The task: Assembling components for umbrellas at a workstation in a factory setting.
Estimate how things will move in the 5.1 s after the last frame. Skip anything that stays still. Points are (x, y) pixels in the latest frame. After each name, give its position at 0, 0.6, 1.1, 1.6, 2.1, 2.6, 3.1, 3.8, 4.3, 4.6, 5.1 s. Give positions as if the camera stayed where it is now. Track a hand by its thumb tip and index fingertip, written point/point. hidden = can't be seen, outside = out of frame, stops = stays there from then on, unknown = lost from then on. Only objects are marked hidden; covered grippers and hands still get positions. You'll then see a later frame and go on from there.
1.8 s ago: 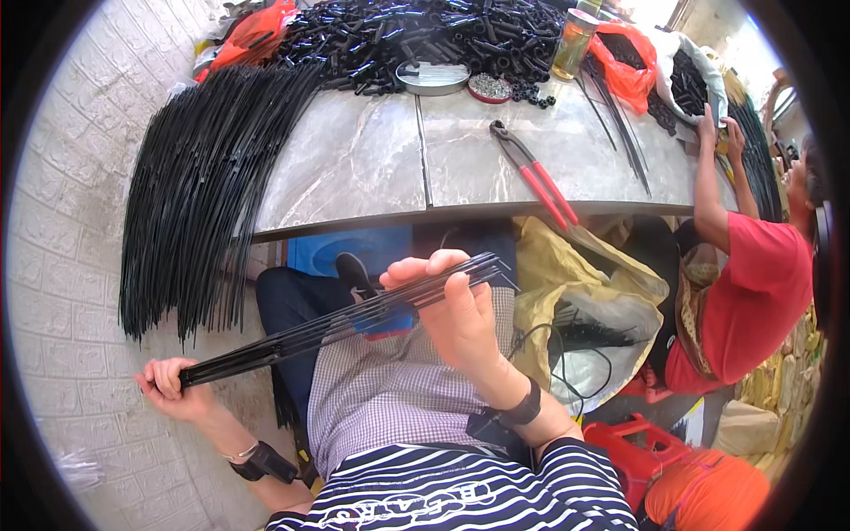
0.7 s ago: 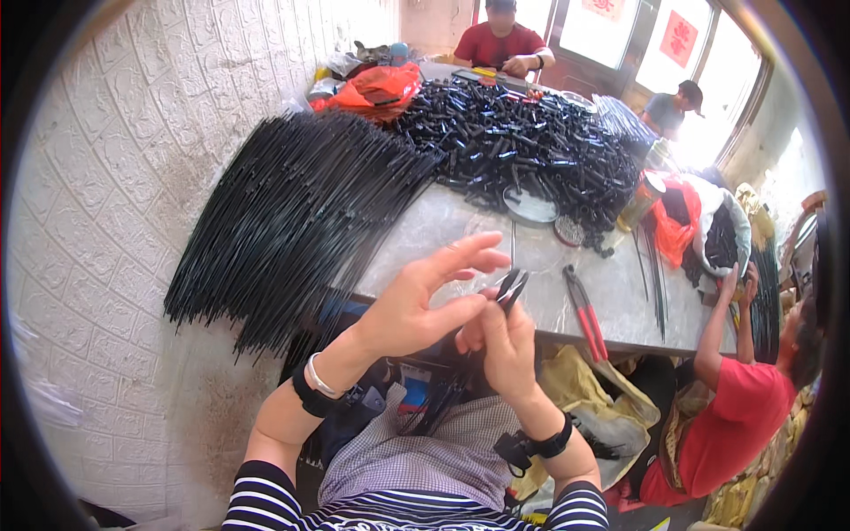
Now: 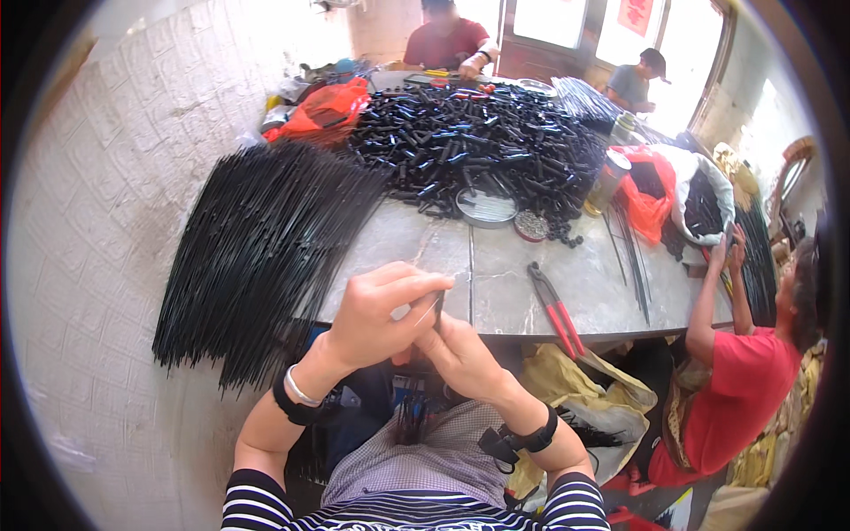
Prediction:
bundle of black umbrella ribs threaded on wire: (420, 366) (401, 346) (385, 334) (375, 327) (381, 326) (408, 344) (431, 346) (419, 350) (415, 355) (416, 358) (410, 354)
small round black plastic notch cap: hidden hidden hidden hidden hidden (567, 244) (561, 253) (499, 290) stops
left hand: (427, 298)/(445, 279) (413, 312)/(418, 281) (413, 307)/(412, 275) (396, 298)/(394, 270) (391, 303)/(388, 273) (415, 308)/(415, 276) (432, 303)/(440, 273) (432, 305)/(439, 274) (431, 311)/(435, 277) (430, 313)/(435, 279) (423, 310)/(428, 276)
right hand: (412, 324)/(404, 339) (459, 274)/(452, 262) (410, 203)/(407, 203) (420, 194)/(419, 190) (535, 218)/(534, 220) (571, 251)/(570, 239) (566, 254)/(561, 244) (508, 293)/(504, 287) (516, 287)/(504, 273) (512, 291)/(500, 275) (519, 291)/(512, 280)

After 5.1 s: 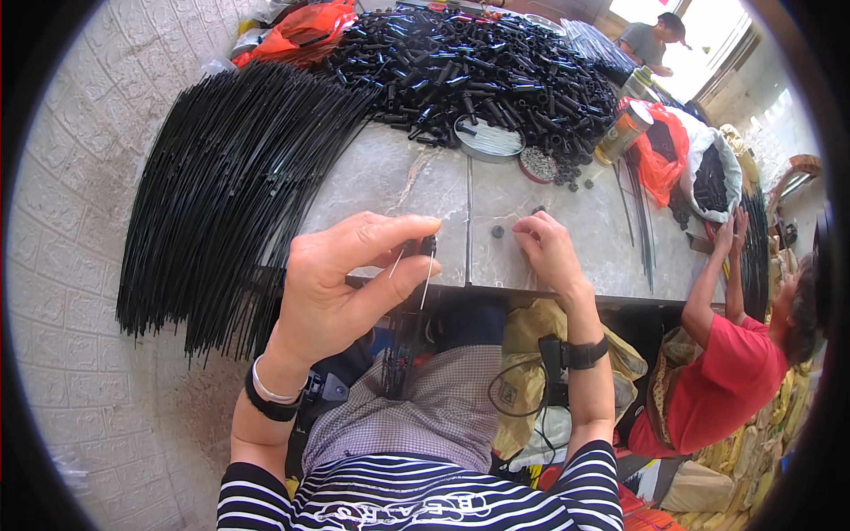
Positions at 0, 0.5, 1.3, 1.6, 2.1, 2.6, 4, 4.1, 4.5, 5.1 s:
bundle of black umbrella ribs threaded on wire: (404, 327) (400, 335) (414, 333) (421, 332) (430, 330) (418, 323) (399, 327) (396, 325) (393, 342) (416, 346)
small round black plastic notch cap: (497, 231) (492, 234) (510, 214) (460, 247) (473, 228) (449, 225) (422, 225) (415, 221) (411, 255) (421, 265)
left hand: (422, 268)/(430, 222) (415, 274)/(423, 229) (445, 265)/(437, 219) (453, 250)/(455, 208) (461, 248)/(474, 208) (430, 238)/(448, 203) (413, 242)/(425, 198) (410, 238)/(417, 191) (399, 275)/(425, 241) (417, 280)/(440, 254)
right hand: (520, 238)/(514, 224) (508, 237)/(501, 225) (510, 238)/(507, 207) (469, 266)/(478, 237) (481, 250)/(492, 233) (461, 249)/(460, 212) (439, 234)/(437, 216) (435, 235)/(432, 217) (419, 279)/(435, 239) (439, 298)/(446, 274)

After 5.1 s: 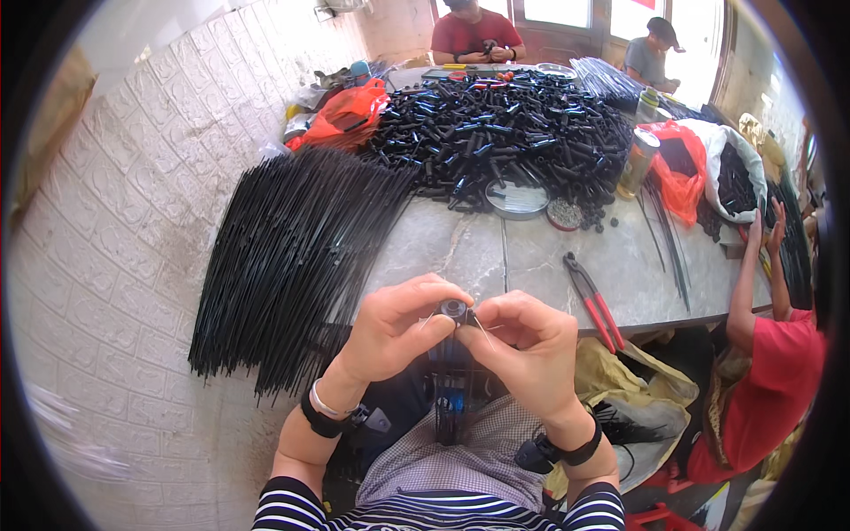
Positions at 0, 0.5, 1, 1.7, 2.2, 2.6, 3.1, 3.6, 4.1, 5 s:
bundle of black umbrella ribs threaded on wire: (450, 372) (457, 363) (452, 364) (454, 367) (463, 372) (470, 372) (469, 371) stops
small round black plastic notch cap: (453, 309) (460, 287) (460, 284) (461, 293) (479, 305) (500, 304) (497, 303) (490, 301) (491, 295) (503, 287)
left hand: (449, 320)/(465, 299) (457, 301)/(465, 269) (451, 295)/(464, 262) (457, 311)/(468, 277) (476, 332)/(470, 280) (494, 326)/(497, 280) (487, 321)/(499, 283) (477, 309)/(491, 283) (478, 303)/(486, 277) (485, 300)/(488, 276)
right hand: (467, 334)/(471, 314) (470, 318)/(476, 302) (467, 314)/(478, 294) (457, 319)/(482, 287) (474, 332)/(495, 294) (504, 323)/(509, 297) (504, 312)/(509, 295) (495, 312)/(498, 295) (494, 307)/(498, 289) (497, 300)/(510, 277)

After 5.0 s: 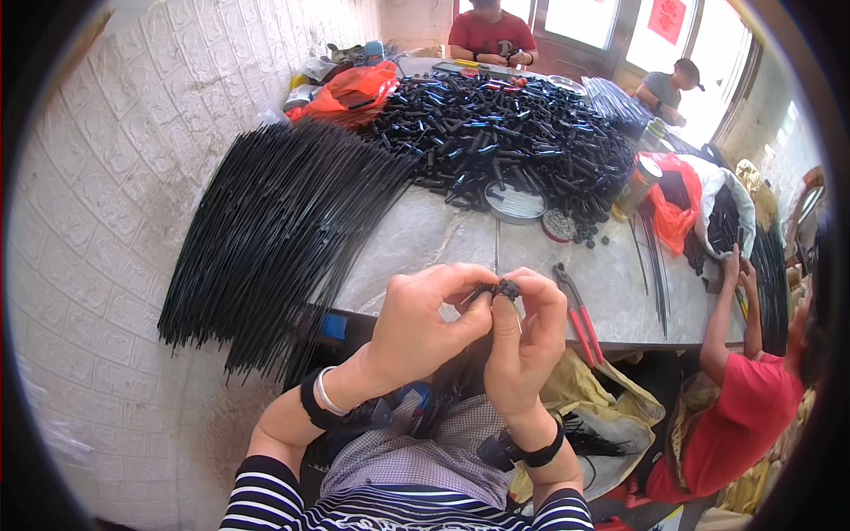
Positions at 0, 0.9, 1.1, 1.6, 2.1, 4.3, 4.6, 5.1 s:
small round black plastic notch cap: (507, 289) (511, 291) (504, 291) (507, 288) (504, 292) (471, 292) stops
left hand: (486, 300)/(492, 276) (486, 304)/(496, 276) (481, 300)/(496, 274) (482, 297)/(491, 272) (483, 296)/(484, 274) (467, 305)/(481, 285) (469, 301)/(484, 278) (460, 298)/(479, 264)
right hand: (500, 302)/(516, 280) (506, 299)/(523, 277) (500, 298)/(520, 277) (498, 300)/(519, 280) (496, 301)/(517, 280) (473, 324)/(494, 313) (475, 318)/(491, 313) (467, 320)/(483, 313)

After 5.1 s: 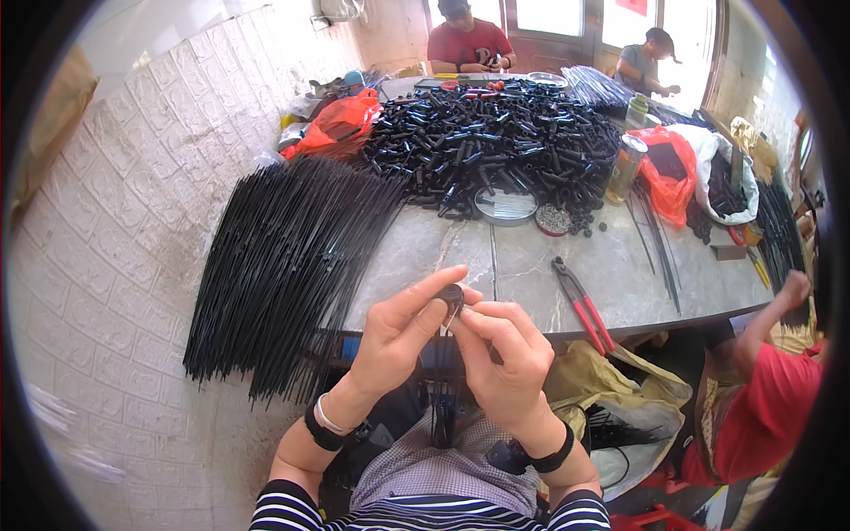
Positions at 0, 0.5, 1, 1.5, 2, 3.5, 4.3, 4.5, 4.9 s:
bundle of black umbrella ribs threaded on wire: (444, 369) (447, 372) (444, 380) (444, 378) (432, 382) (400, 349) (428, 382) (435, 386) (414, 368)
small round black plastic notch cap: (452, 295) (462, 291) (461, 304) (461, 300) (441, 309) (371, 291) (435, 343) (439, 353) (414, 326)
left hand: (444, 303)/(460, 269) (448, 308)/(466, 272) (463, 333)/(473, 288) (458, 320)/(470, 285) (449, 329)/(462, 297) (333, 286)/(395, 312) (415, 334)/(449, 348) (424, 348)/(453, 356) (391, 319)/(422, 336)
right hand: (455, 323)/(467, 314) (464, 312)/(476, 307) (455, 343)/(466, 313) (454, 334)/(472, 323) (436, 335)/(464, 313) (406, 348)/(398, 341) (444, 359)/(448, 338) (454, 362)/(460, 361) (577, 310)/(596, 289)

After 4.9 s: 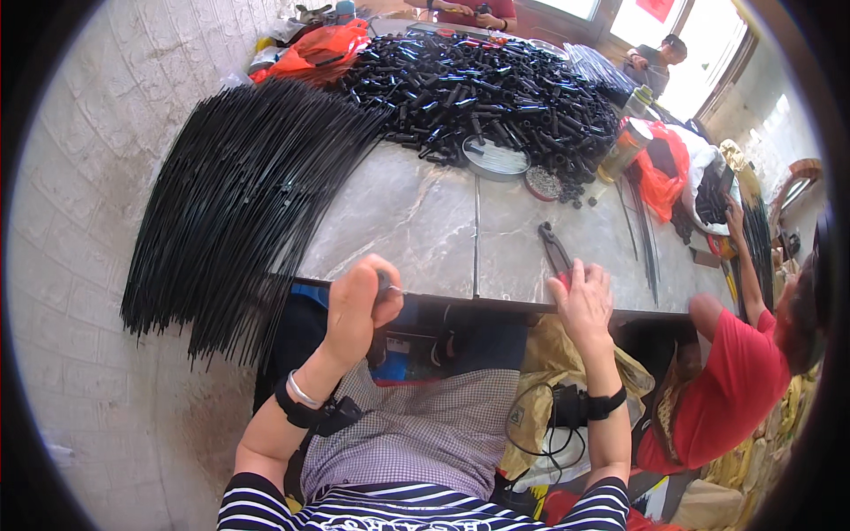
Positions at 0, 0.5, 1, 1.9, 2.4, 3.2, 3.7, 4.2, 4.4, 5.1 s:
bundle of black umbrella ribs threaded on wire: (379, 332) (368, 317) (376, 330) (395, 345) (390, 344) (386, 339) (385, 343) (386, 347) (388, 347) (365, 313)
small round black plastic notch cap: (381, 280) (384, 278) (395, 287) (411, 307) (405, 305) (396, 304) (391, 306) (395, 314) (395, 313) (352, 275)
red-handled pincer pliers: (563, 269) (461, 344) (460, 324) (457, 361) (453, 358) (446, 365) (433, 370) (439, 365) (443, 368) (557, 257)
left hand: (355, 269)/(388, 292) (366, 256)/(405, 280) (376, 268)/(413, 285) (396, 286)/(426, 307) (393, 283)/(421, 305) (382, 279)/(416, 307) (383, 277)/(419, 319) (384, 285)/(418, 322) (384, 284)/(419, 317) (336, 288)/(370, 280)
right hand: (552, 280)/(574, 261) (481, 366)/(472, 335) (493, 342)/(484, 301) (459, 402)/(470, 374) (463, 394)/(477, 363) (464, 418)/(447, 386) (452, 413)/(428, 385) (453, 400)/(446, 380) (454, 404)/(447, 398) (495, 260)/(514, 218)

